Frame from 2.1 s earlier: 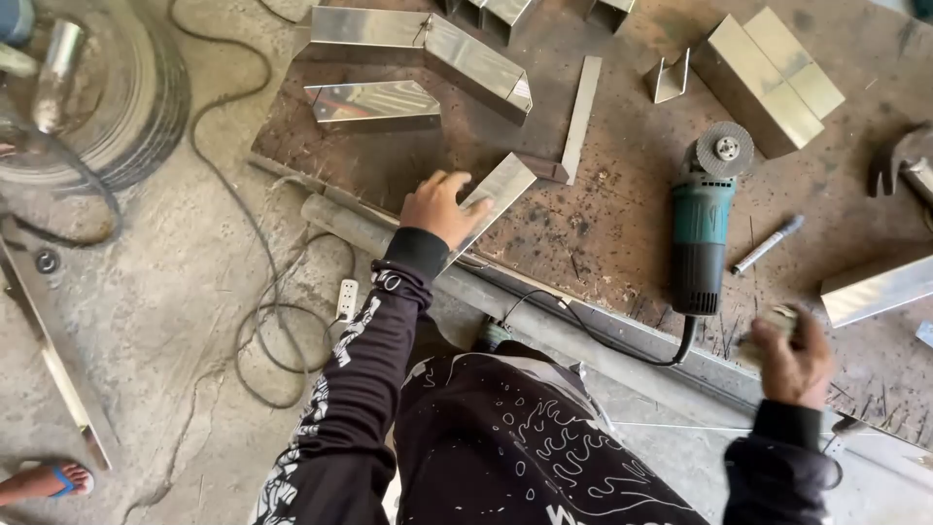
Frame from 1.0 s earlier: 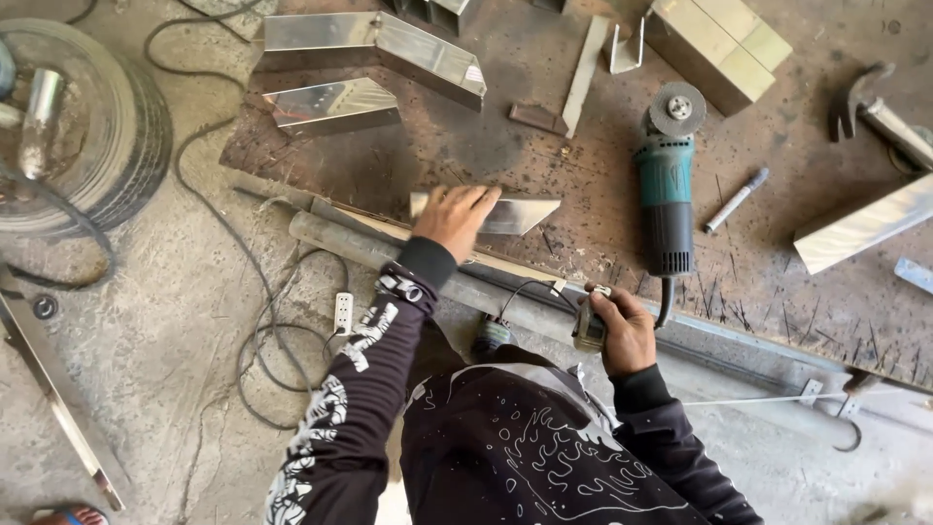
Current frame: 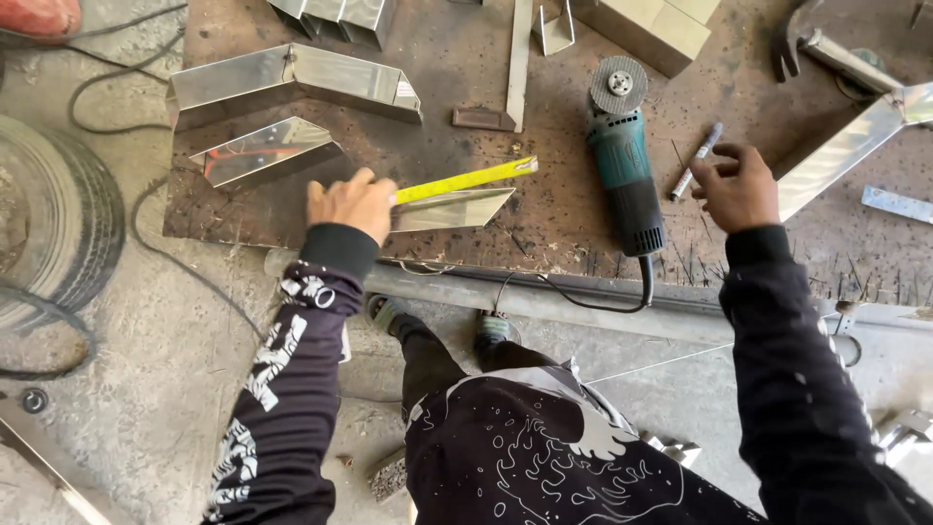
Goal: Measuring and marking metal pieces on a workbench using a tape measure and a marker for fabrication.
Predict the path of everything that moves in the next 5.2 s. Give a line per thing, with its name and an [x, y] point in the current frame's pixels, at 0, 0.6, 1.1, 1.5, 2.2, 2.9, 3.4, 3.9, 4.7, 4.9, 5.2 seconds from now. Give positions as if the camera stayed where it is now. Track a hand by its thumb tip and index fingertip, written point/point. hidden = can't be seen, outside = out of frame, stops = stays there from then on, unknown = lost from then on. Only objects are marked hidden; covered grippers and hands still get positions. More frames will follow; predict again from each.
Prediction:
steel tube with two angled ends: [262, 152] [262, 152] [262, 152] [262, 152] [262, 152] [262, 152] [262, 152] [262, 152] [262, 152] [258, 148] [340, 132]
yellow tape measure: [353, 207] [334, 202] [325, 204] [315, 197] stops
steel try square: [516, 80] [516, 80] [516, 80] [516, 80] [455, 220] [439, 137] [469, 181] [455, 167] [176, 401] [189, 382] [203, 359]
white marker pen: [695, 162] [710, 145] [707, 160] [707, 171] [733, 249] [655, 263] [645, 269] [648, 260] [251, 92] [269, 107] [365, 87]
translucent marker cap: [713, 136] [706, 121] [706, 142] [704, 153] [685, 162] stops
left hand: [385, 200]/[388, 209] [366, 192]/[360, 195] [389, 200]/[347, 186] [460, 151]/[458, 135] [426, 166]/[424, 178] [450, 209]/[463, 183] [456, 252]/[466, 229] [445, 227]/[460, 211] [219, 427]/[196, 424] [227, 408]/[207, 399] [238, 395]/[217, 386]
right hand: [693, 160]/[716, 151] [726, 162]/[708, 152] [704, 154]/[691, 162] [702, 161]/[711, 166] [747, 212]/[745, 199] [652, 249]/[647, 240] [642, 255]/[635, 249] [633, 260]/[623, 249] [261, 150]/[248, 106] [287, 171]/[289, 125] [363, 162]/[391, 128]

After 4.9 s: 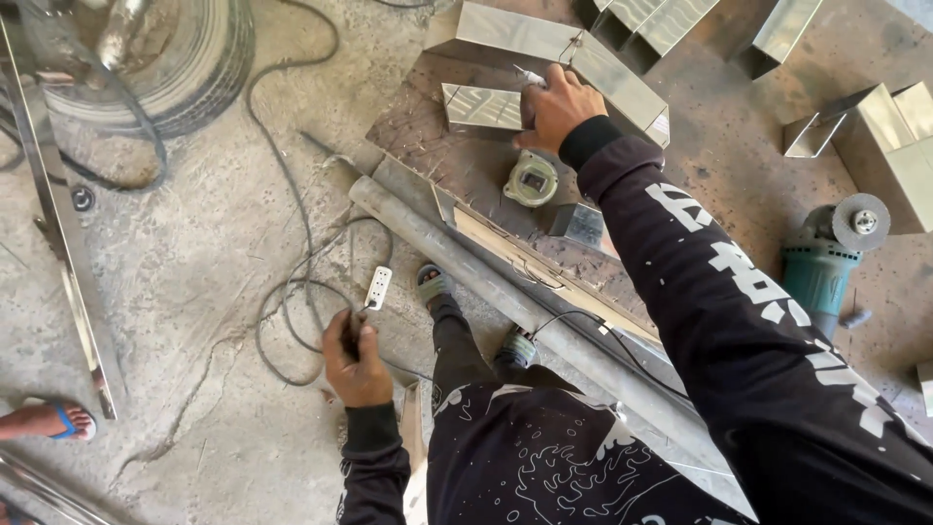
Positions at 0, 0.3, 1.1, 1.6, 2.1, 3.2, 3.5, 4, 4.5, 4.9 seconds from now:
steel tube with one angled end: [595, 229] [595, 229] [595, 229] [623, 239] [626, 193] [617, 192] stops
steel tube with two angled ends: [499, 109] [610, 142] [693, 228] [744, 324] [739, 296] [739, 296] [724, 307] [738, 310] [734, 310] [730, 309]
steel try square: [351, 292] [382, 280] [476, 317] [651, 155] [657, 165] [691, 311] [709, 336] [726, 340] [733, 345] [734, 348]
white marker pen: [536, 80] [661, 116] [737, 211] [770, 349] [789, 312] [786, 348] [768, 335] [801, 368] [831, 439] [812, 410]
left hand: [364, 330]/[347, 312] [387, 326]/[369, 307] [480, 311]/[462, 290] [607, 263]/[647, 229] [638, 218]/[679, 170] [700, 263]/[719, 253] [717, 295]/[732, 271] [729, 307]/[740, 284] [739, 315]/[746, 293] [744, 320]/[745, 305]
right hand: [512, 143]/[537, 103] [610, 177]/[649, 160] [682, 219]/[693, 241] [737, 320]/[728, 336] [734, 329]/[760, 307] [720, 345]/[760, 328] [721, 331]/[733, 326] [752, 349]/[793, 338] [818, 410]/[815, 401] [805, 388]/[802, 366]

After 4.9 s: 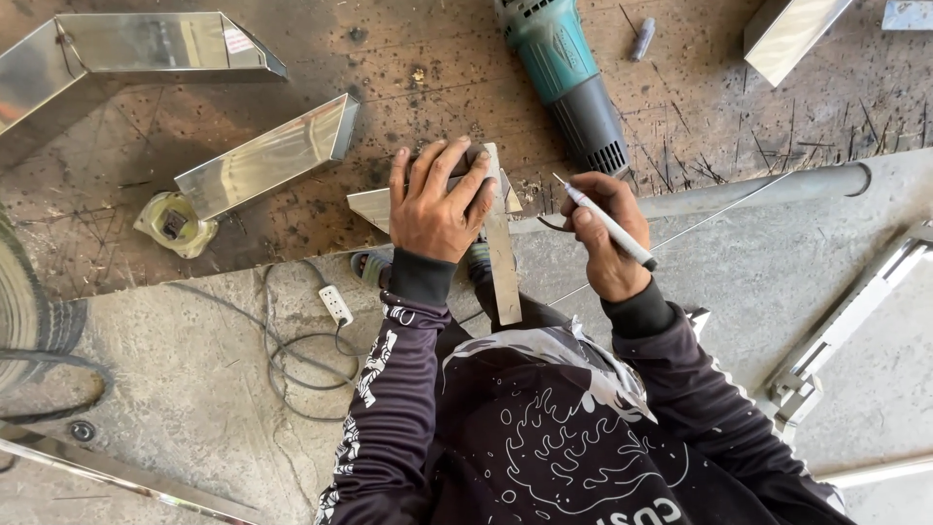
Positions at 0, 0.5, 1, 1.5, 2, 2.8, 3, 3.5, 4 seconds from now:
steel tube with two angled ends: [436, 203] [435, 202] [433, 203] [434, 204] [434, 204] [436, 202] [437, 200] [418, 199] [425, 184]
steel try square: [497, 219] [500, 221] [498, 221] [498, 221] [498, 220] [498, 220] [500, 221] [510, 214] [387, 346]
white marker pen: [606, 223] [568, 221] [552, 220] [549, 219] [548, 221] [554, 251] [579, 283] [602, 214] [477, 168]
left hand: [492, 178]/[484, 158] [499, 180]/[481, 164] [499, 180]/[481, 169] [500, 179]/[481, 170] [499, 179]/[480, 170] [500, 179]/[480, 171] [498, 179]/[481, 171] [504, 166]/[481, 117] [310, 307]/[294, 303]
right hand: [581, 208]/[576, 178] [549, 216]/[560, 198] [532, 214]/[545, 198] [528, 213]/[540, 195] [528, 213]/[538, 196] [532, 246]/[539, 231] [545, 278]/[557, 267] [571, 206]/[568, 194] [482, 207]/[439, 151]

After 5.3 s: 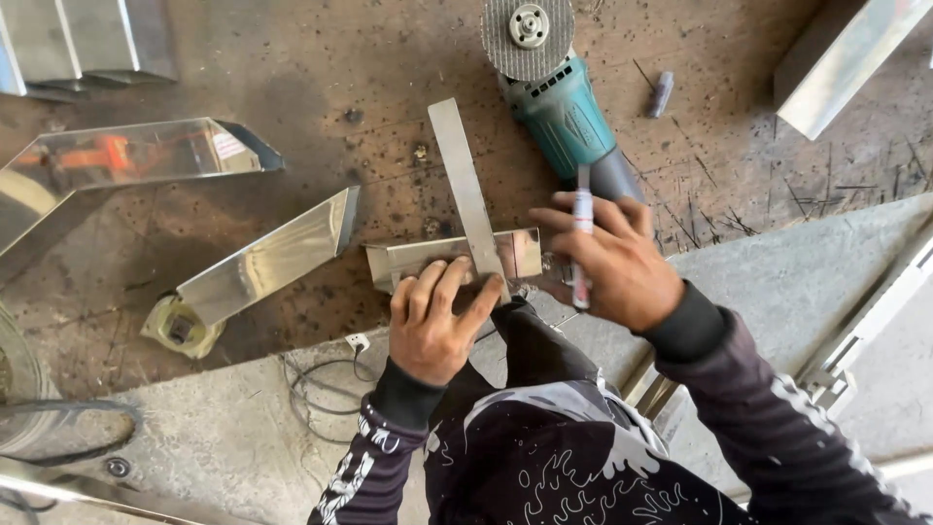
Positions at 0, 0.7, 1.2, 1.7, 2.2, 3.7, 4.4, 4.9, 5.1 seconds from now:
steel try square: [469, 211] [489, 188] [481, 189] [483, 187] [483, 187] [478, 183] [478, 181] [474, 185] [475, 193]
white marker pen: [582, 241] [609, 267] [569, 253] [570, 253] [599, 275] [558, 282] [554, 282] [561, 315] [566, 335]
left hand: [480, 302]/[503, 275] [509, 295]/[511, 248] [510, 290]/[504, 246] [506, 284]/[505, 244] [510, 293]/[504, 244] [506, 286]/[497, 250] [503, 283]/[498, 249] [509, 284]/[496, 249] [512, 301]/[494, 254]
right hand: [533, 281]/[557, 257] [542, 283]/[588, 282] [531, 263]/[550, 259] [530, 265]/[550, 260] [607, 307]/[586, 246] [538, 267]/[539, 253] [533, 267]/[535, 254] [537, 295]/[539, 283] [536, 316]/[538, 319]

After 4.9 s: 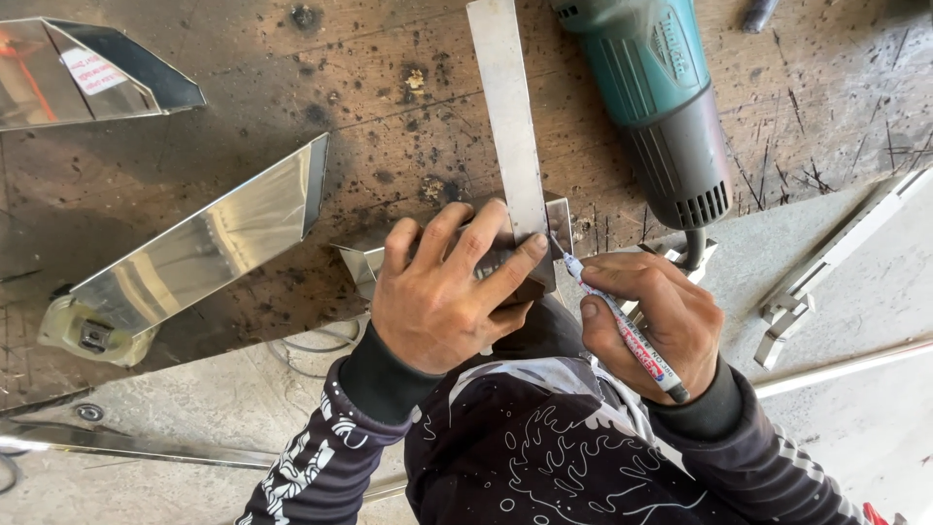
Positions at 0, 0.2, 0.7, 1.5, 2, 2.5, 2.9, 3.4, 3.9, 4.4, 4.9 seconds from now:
steel tube with two angled ends: [455, 252] [455, 251] [458, 271] stops
steel try square: [519, 152] [516, 157] [462, 242] [368, 149] [280, 160] stops
white marker pen: [625, 328] [628, 352] outside [871, 298] [744, 429] outside outside outside outside outside outside
translucent marker cap: [760, 13] [760, 13] [760, 13] [796, 256] [659, 362] [466, 479] outside outside outside outside outside
left hand: [554, 286]/[539, 239] [555, 304]/[531, 240] [396, 277]/[392, 274] [392, 220]/[336, 163] [652, 355]/[644, 314] [466, 518]/[452, 481] outside outside outside outside outside
right hand: [590, 297]/[595, 283] [586, 324]/[587, 326] [751, 28]/outside [788, 278]/[882, 267] [653, 420]/[732, 411] outside outside outside outside outside outside

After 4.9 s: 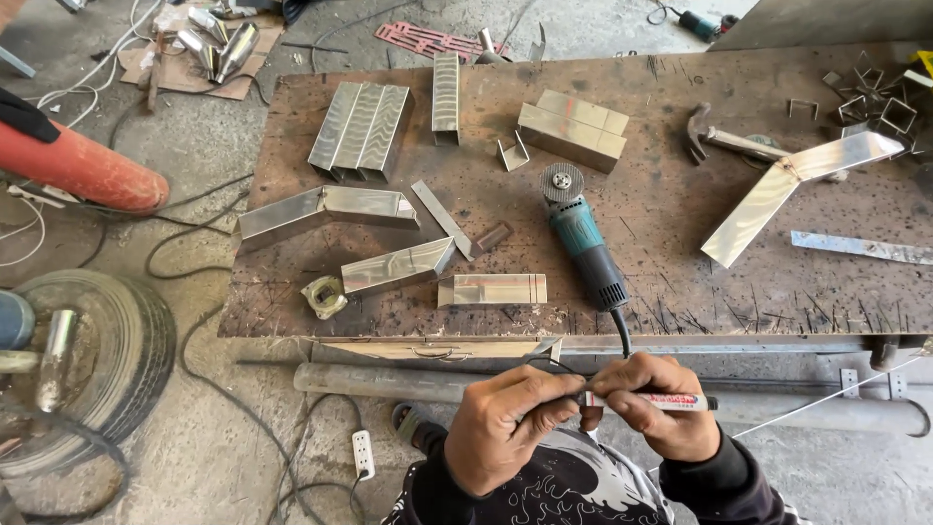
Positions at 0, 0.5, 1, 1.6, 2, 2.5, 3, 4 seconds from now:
white marker pen: [647, 401] [634, 389] [600, 429] [671, 261] [655, 263] [646, 263] stops
translucent marker cap: [571, 398] [563, 406] [534, 446] [675, 232] [658, 238] [639, 243] stops
left hand: [575, 410]/[579, 382] [576, 416]/[583, 388] [487, 421]/[529, 360] outside/[460, 518] outside/[482, 502] outside/[488, 494] stops
right hand: [614, 401]/[604, 395] [611, 386]/[603, 396] [579, 409]/[593, 430] [642, 287]/[654, 254] [630, 300]/[640, 260] [630, 293]/[636, 261] stops

